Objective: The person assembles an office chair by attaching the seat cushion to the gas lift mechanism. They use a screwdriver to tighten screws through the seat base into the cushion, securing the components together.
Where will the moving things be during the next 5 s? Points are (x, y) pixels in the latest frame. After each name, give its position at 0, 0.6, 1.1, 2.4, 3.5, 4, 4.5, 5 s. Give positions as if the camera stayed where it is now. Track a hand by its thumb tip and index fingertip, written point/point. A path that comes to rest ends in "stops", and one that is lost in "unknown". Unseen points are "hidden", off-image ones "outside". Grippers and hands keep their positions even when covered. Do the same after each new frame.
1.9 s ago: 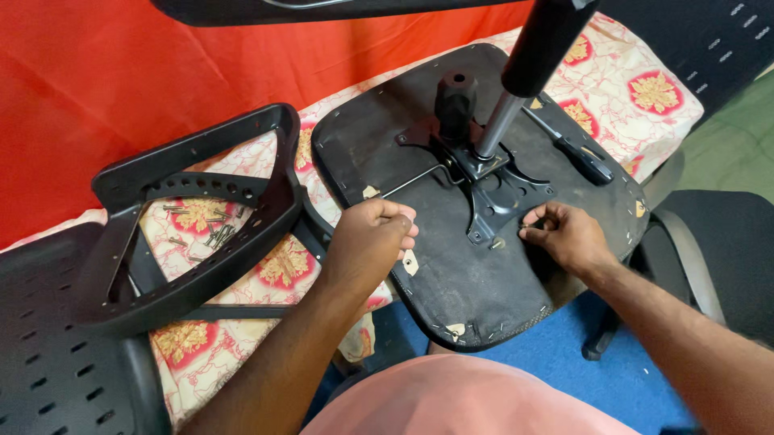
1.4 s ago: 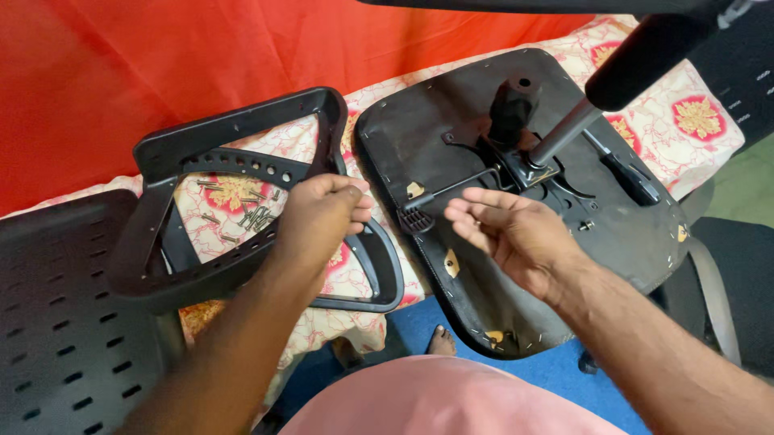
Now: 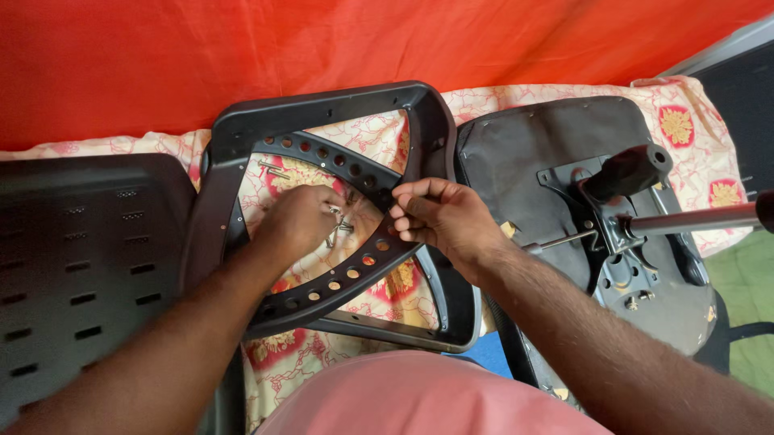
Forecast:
silver screw: hidden hidden hidden (515, 292) (512, 276) (622, 332) (632, 325) (632, 325)
left hand: (332, 221)/(340, 205) (330, 220)/(322, 216) (304, 224)/(309, 204) (326, 229)/(314, 227) (494, 257)/(491, 245) (613, 363)/(600, 350) (642, 379)/(626, 370) (655, 354)/(653, 330)
right hand: (407, 198)/(397, 198) (410, 193)/(401, 195) (397, 209)/(394, 201) (513, 306)/(506, 288) (528, 282)/(522, 280) (631, 333)/(630, 326) (645, 333)/(645, 322) (671, 342)/(666, 333)

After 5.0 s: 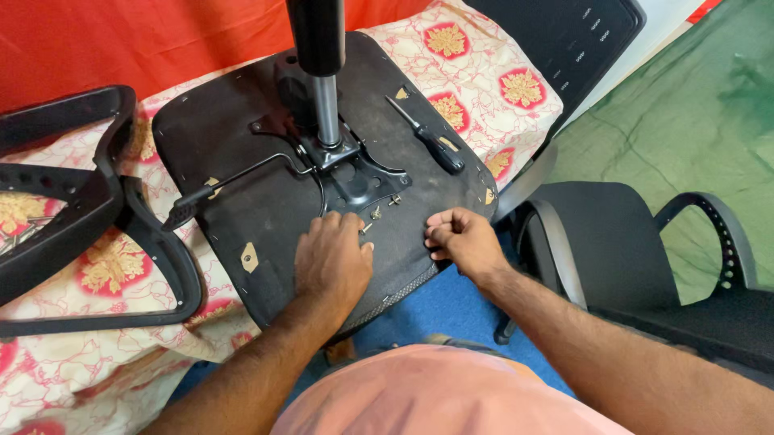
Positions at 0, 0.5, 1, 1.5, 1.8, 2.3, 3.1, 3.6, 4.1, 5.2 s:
black-handled screwdriver: (432, 141) (433, 146) (456, 85) (459, 116) (465, 117) (465, 119) (468, 119) (470, 119) (469, 117) (464, 127)
silver screw with washer: (394, 201) (394, 201) (394, 201) (406, 206) (414, 210) (426, 216) (449, 218) (448, 208) (429, 200) (429, 207)
left hand: (371, 248)/(360, 226) (383, 235)/(367, 217) (430, 216)/(407, 204) (413, 223)/(407, 208) (409, 233)/(404, 204) (425, 220)/(415, 211) (442, 216)/(433, 211) (460, 218)/(445, 203) (442, 201)/(434, 193) (441, 212)/(431, 201)
right hand: (435, 232)/(431, 226) (446, 173)/(462, 161) (481, 72)/(488, 64) (469, 95)/(471, 82) (474, 108)/(473, 92) (477, 104)/(473, 89) (482, 104)/(478, 88) (484, 106)/(483, 86) (487, 104)/(480, 86) (494, 87)/(477, 78)

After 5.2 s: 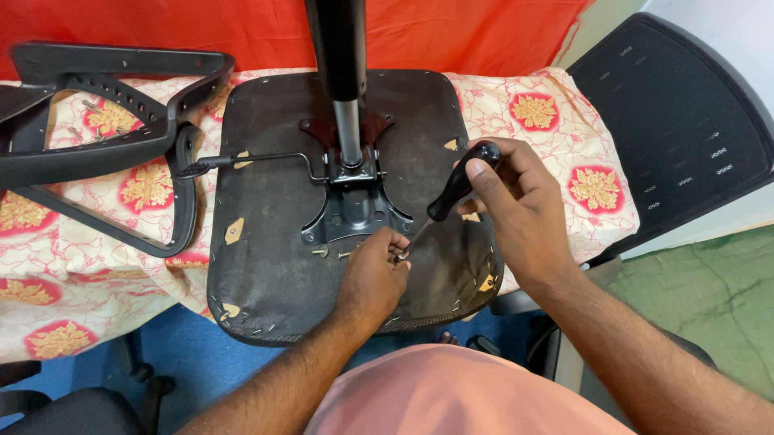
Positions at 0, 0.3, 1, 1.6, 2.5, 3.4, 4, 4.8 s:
black-handled screwdriver: (451, 193) (445, 198) (455, 202) (448, 201) (463, 183) (431, 168) (418, 181) (439, 173)
silver screw: (345, 254) (345, 254) (349, 254) (352, 254) (401, 225) (403, 223) (395, 215) (401, 231)
silver screw with washer: (399, 255) (397, 257) (375, 261) stops
left hand: (409, 265)/(405, 250) (404, 268)/(402, 245) (361, 268)/(354, 245) (357, 266)/(347, 252) (401, 226)/(399, 222) (403, 223)/(399, 225) (385, 207)/(394, 204) (398, 236)/(400, 226)
right hand: (476, 166)/(469, 151) (469, 170)/(462, 154) (468, 187)/(467, 168) (461, 187)/(461, 166) (477, 166)/(480, 149) (441, 154)/(441, 133) (424, 180)/(431, 141) (446, 167)/(464, 133)

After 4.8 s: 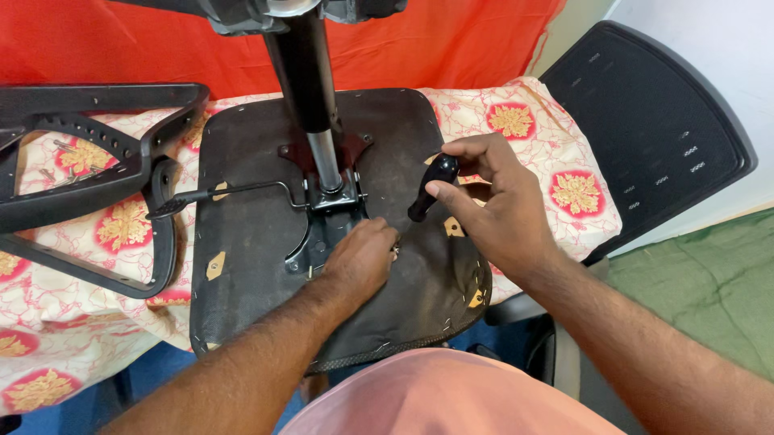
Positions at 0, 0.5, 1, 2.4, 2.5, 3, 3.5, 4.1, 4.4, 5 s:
black-handled screwdriver: (428, 196) (436, 188) (438, 191) (420, 190) (418, 191) (410, 193) (410, 193) (408, 194) (415, 194) (425, 193)
left hand: (393, 256)/(395, 245) (388, 239)/(387, 236) (390, 264)/(393, 248) (390, 239)/(387, 238) (390, 239)/(388, 238) (393, 243)/(394, 242) (391, 240)/(393, 239) (392, 236)/(393, 237) (390, 237)/(393, 237) (391, 246)/(392, 243)
right hand: (434, 189)/(449, 155) (444, 182)/(462, 150) (447, 185)/(461, 151) (433, 189)/(439, 153) (427, 189)/(431, 152) (414, 187)/(417, 155) (418, 194)/(417, 153) (416, 193)/(415, 154) (415, 193)/(422, 155) (430, 189)/(440, 154)

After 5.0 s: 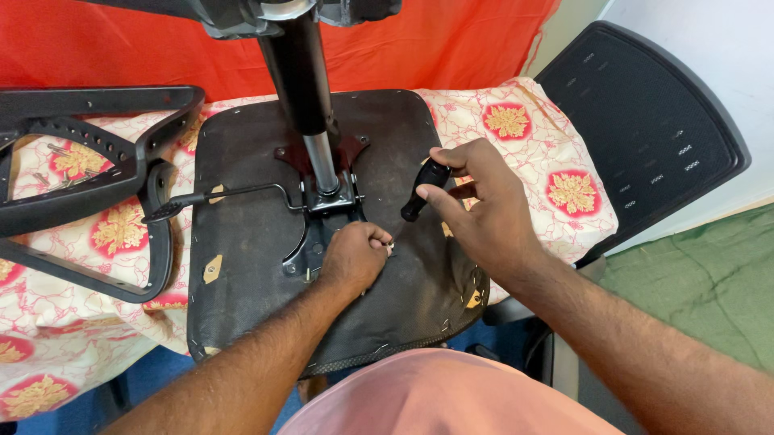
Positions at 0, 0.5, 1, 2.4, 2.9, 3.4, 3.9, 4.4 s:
black-handled screwdriver: (420, 196) (404, 198) (409, 202) (397, 187) (389, 195) stops
left hand: (387, 249)/(388, 246) (388, 248)/(387, 241) (386, 244)/(390, 243) (402, 205)/(389, 177) (387, 204)/(382, 160) (391, 204)/(376, 147) (396, 211)/(378, 151) (395, 203)/(386, 156)
right hand: (425, 192)/(435, 157) (414, 196)/(411, 158) (408, 203)/(415, 165) (386, 199)/(407, 163) (402, 185)/(385, 158) (386, 188)/(388, 151) (384, 193)/(395, 161) (396, 187)/(379, 160)

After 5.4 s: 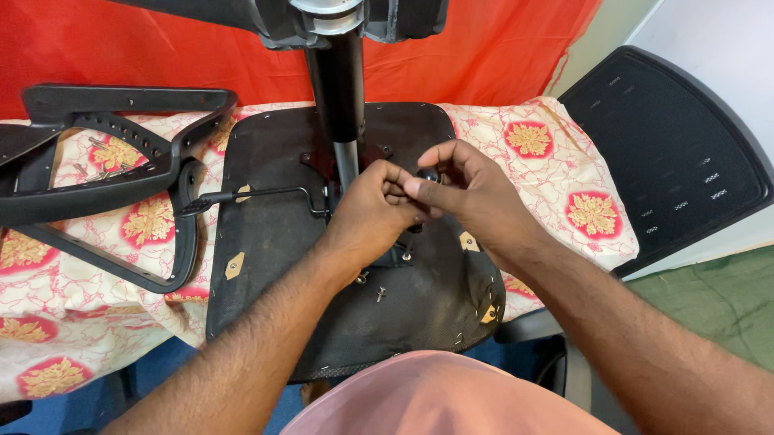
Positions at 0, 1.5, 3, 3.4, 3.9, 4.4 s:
left hand: (429, 206)/(418, 184) (436, 189)/(426, 179) (430, 200)/(427, 174) (434, 205)/(414, 164) (436, 216)/(422, 163) (440, 213)/(424, 167)
right hand: (415, 187)/(420, 168) (444, 171)/(424, 159) (437, 189)/(419, 165) (433, 191)/(424, 160) (421, 202)/(425, 178) (434, 197)/(423, 173)

